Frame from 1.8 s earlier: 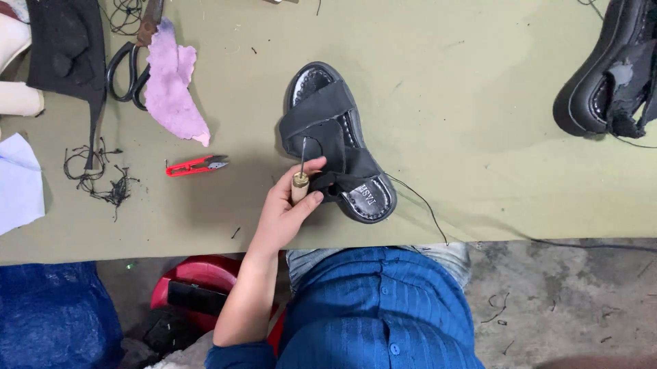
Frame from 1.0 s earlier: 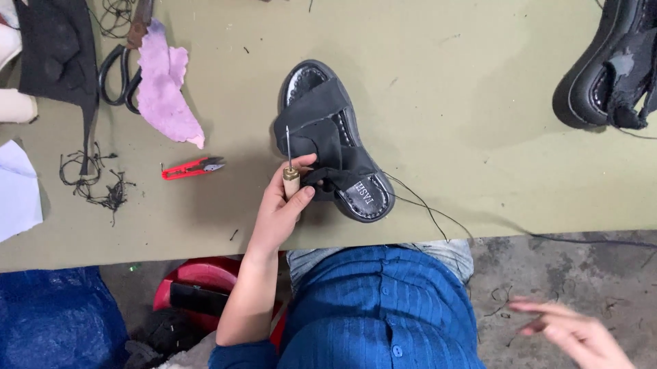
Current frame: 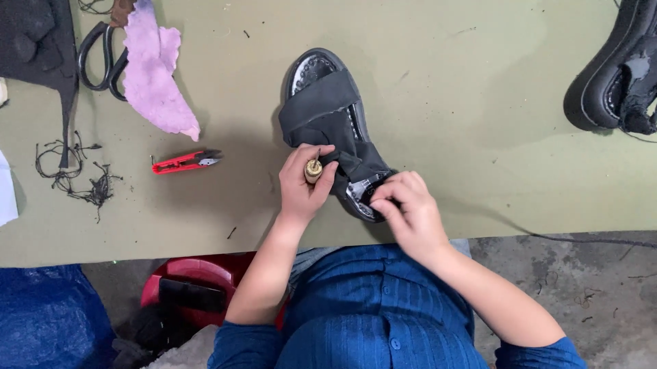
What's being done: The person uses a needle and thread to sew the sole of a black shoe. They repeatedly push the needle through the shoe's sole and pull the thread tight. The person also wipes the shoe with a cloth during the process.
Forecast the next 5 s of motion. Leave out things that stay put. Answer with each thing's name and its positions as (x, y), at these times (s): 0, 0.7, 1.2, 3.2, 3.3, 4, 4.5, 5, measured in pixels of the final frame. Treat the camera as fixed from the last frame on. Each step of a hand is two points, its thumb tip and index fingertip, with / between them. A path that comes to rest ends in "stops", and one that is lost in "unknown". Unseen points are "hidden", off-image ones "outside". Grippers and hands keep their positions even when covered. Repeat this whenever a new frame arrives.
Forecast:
black sandal: (337, 133) (338, 132) (339, 134) (339, 147) (339, 147) (340, 147) (346, 136) (349, 137)
wooden-handled awl: (314, 166) (313, 164) (308, 165) outside (111, 254) (305, 193) (271, 161) (321, 238)
black sewing thread: (431, 208) (421, 207) (400, 183) (235, 226) (239, 220) (245, 231) (245, 231) hidden
left hand: (334, 160)/(331, 150) (332, 160)/(331, 150) (332, 159)/(331, 151) (28, 277)/outside (135, 236)/(105, 212) (324, 190)/(309, 182) (293, 163)/(276, 141) (325, 251)/(309, 241)
right hand: (373, 199)/(374, 201) (352, 280)/(342, 211) (387, 215)/(400, 189) (430, 251)/(419, 253) (409, 231)/(404, 230) (358, 224)/(380, 184) (369, 230)/(366, 183) (378, 226)/(366, 185)

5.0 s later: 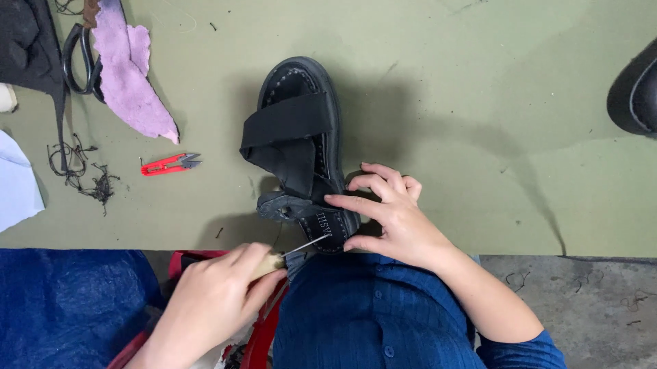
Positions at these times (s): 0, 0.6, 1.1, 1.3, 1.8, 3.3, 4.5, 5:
black sandal: (301, 154) (305, 148) (312, 148) (317, 145) (324, 142) (320, 145) stops
wooden-handled awl: (275, 260) (290, 241) (298, 237) (301, 235) (307, 233) (303, 233) stops
left hand: (279, 275)/(262, 264) (295, 256)/(268, 254) (306, 244)/(280, 250) (309, 241)/(289, 252) (317, 235)/(295, 256) (308, 236)/(314, 233) (308, 238)/(308, 233) (309, 236)/(309, 231)
right hand: (341, 248)/(330, 202) (347, 245)/(331, 200) (350, 245)/(332, 199) (354, 244)/(333, 201) (356, 243)/(337, 200) (343, 245)/(330, 205) stops

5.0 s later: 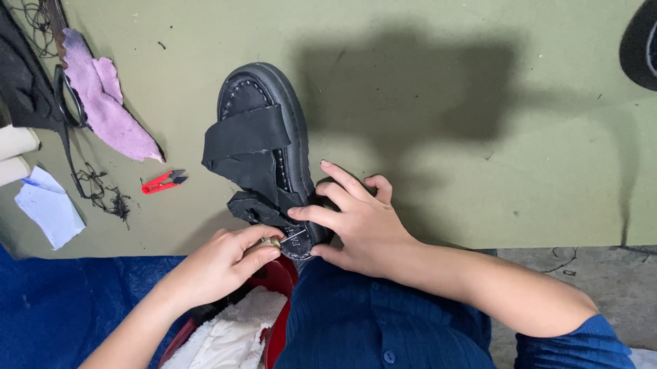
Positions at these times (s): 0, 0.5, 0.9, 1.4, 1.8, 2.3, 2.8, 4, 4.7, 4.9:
black sandal: (265, 159) (271, 162) (270, 160) (270, 161) (265, 163) (256, 167) (252, 179) (229, 186) (237, 181) (235, 181)
wooden-handled awl: (272, 243) (273, 247) (271, 251) (281, 244) (280, 242) (300, 225) (289, 236) (274, 245) (282, 240) (281, 240)
black sewing thread: hidden hidden hidden hidden hidden hidden (315, 226) (278, 236) (284, 234) (286, 228)
left hand: (277, 250)/(285, 240) (273, 255)/(286, 242) (277, 263)/(272, 233) (288, 250)/(274, 232) (283, 254)/(273, 232) (310, 230)/(286, 220) (296, 245)/(281, 234) (276, 255)/(271, 242) (285, 249)/(274, 239) (285, 248)/(272, 239)
right hand: (317, 255)/(294, 216) (319, 248)/(298, 219) (314, 250)/(295, 219) (317, 251)/(295, 220) (339, 229)/(322, 213) (324, 247)/(316, 204) (353, 217)/(353, 218) (284, 249)/(292, 233) (292, 252)/(290, 232) (298, 251)/(297, 235)

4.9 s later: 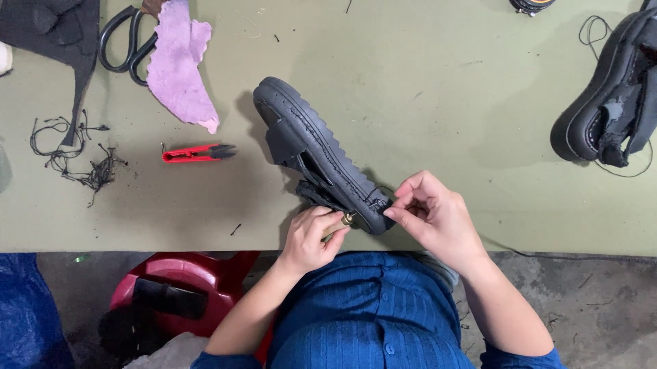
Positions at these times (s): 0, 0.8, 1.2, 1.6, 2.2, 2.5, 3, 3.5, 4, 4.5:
wooden-handled awl: (347, 217) (348, 217) (348, 217) (347, 218) (346, 221) (343, 223) (341, 226) (341, 228) stops
black sewing thread: (385, 193) (395, 189) (396, 189) (406, 200) (441, 230) (438, 228) (432, 237) stops
left hand: (345, 227)/(341, 214) (349, 228)/(343, 211) (350, 230)/(342, 215) (350, 229)/(340, 214) (348, 235)/(338, 213) (348, 236)/(340, 211) (345, 239)/(336, 214) (341, 242)/(341, 216) (341, 243)/(339, 217) (336, 245)/(343, 217)
right hand: (392, 213)/(398, 197) (403, 208)/(390, 204) (409, 207)/(388, 199) (371, 226)/(384, 199) (361, 215)/(380, 199) (358, 216)/(379, 199) (358, 218)/(378, 200) (358, 220)/(374, 198) (362, 219)/(380, 198) (364, 218)/(383, 194)

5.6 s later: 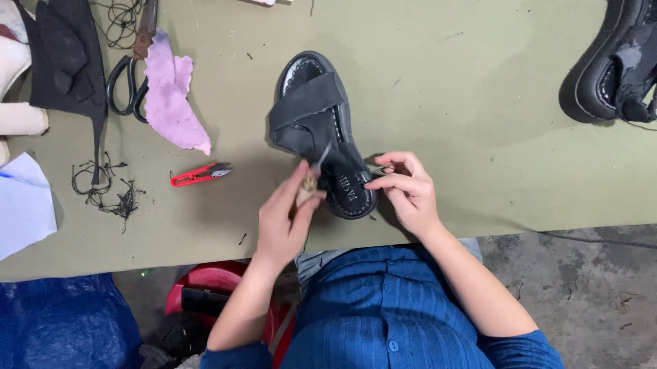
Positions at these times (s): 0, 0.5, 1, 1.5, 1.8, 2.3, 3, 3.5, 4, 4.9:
wooden-handled awl: (310, 183) (310, 152) (302, 154) (292, 211) (177, 227) (229, 225) (288, 141) (289, 150) (282, 170) (280, 168)
black sewing thread: (378, 169) (310, 239) (340, 192) (328, 221) (273, 213) (290, 213) (302, 206) (293, 214) (296, 220) (296, 221)
left hand: (314, 198)/(306, 164) (322, 171)/(305, 132) (314, 173)/(298, 138) (322, 222)/(325, 190) (226, 235)/(201, 205) (261, 232)/(255, 205) (309, 153)/(310, 129) (306, 160)/(308, 136) (303, 182)/(308, 168) (300, 184)/(306, 168)
right hand: (387, 183)/(368, 186) (383, 176)/(369, 175) (349, 189)/(352, 184) (336, 232)/(330, 234) (365, 204)/(362, 204) (355, 189)/(355, 190) (353, 182)/(348, 177) (359, 188)/(357, 184) (355, 159)/(357, 155) (342, 155)/(345, 154)

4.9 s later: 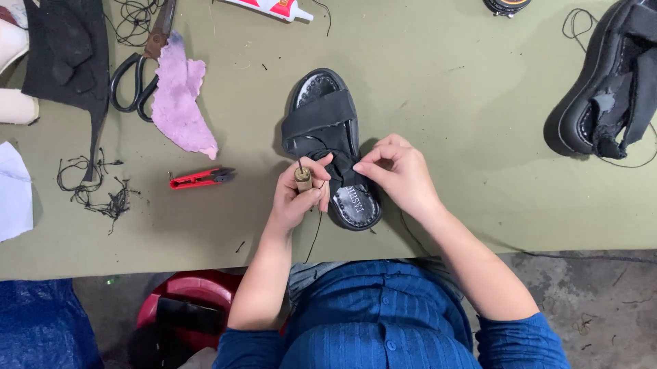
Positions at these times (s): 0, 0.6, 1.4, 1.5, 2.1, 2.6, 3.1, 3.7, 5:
wooden-handled awl: (303, 175) (302, 186) (77, 289) (143, 251) (338, 253) (357, 257) (322, 255) (347, 175) (346, 176)
black sewing thread: (317, 228) (390, 178) (234, 249) (258, 246) (350, 241) (404, 192) (406, 210) (418, 213) (443, 217)
left hand: (321, 192)/(329, 177) (327, 202)/(330, 154) (97, 299)/(69, 277) (152, 264)/(141, 235) (340, 270)/(348, 269) (357, 258)/(354, 252) (332, 257)/(343, 255) (350, 189)/(356, 193) (346, 182)/(355, 186)
right hand: (360, 167)/(363, 166) (410, 145)/(411, 160) (431, 176)/(428, 180) (425, 187)/(421, 185) (392, 194)/(391, 195) (415, 191)/(413, 201) (419, 178)/(414, 189) (502, 229)/(499, 241) (548, 253)/(544, 268)

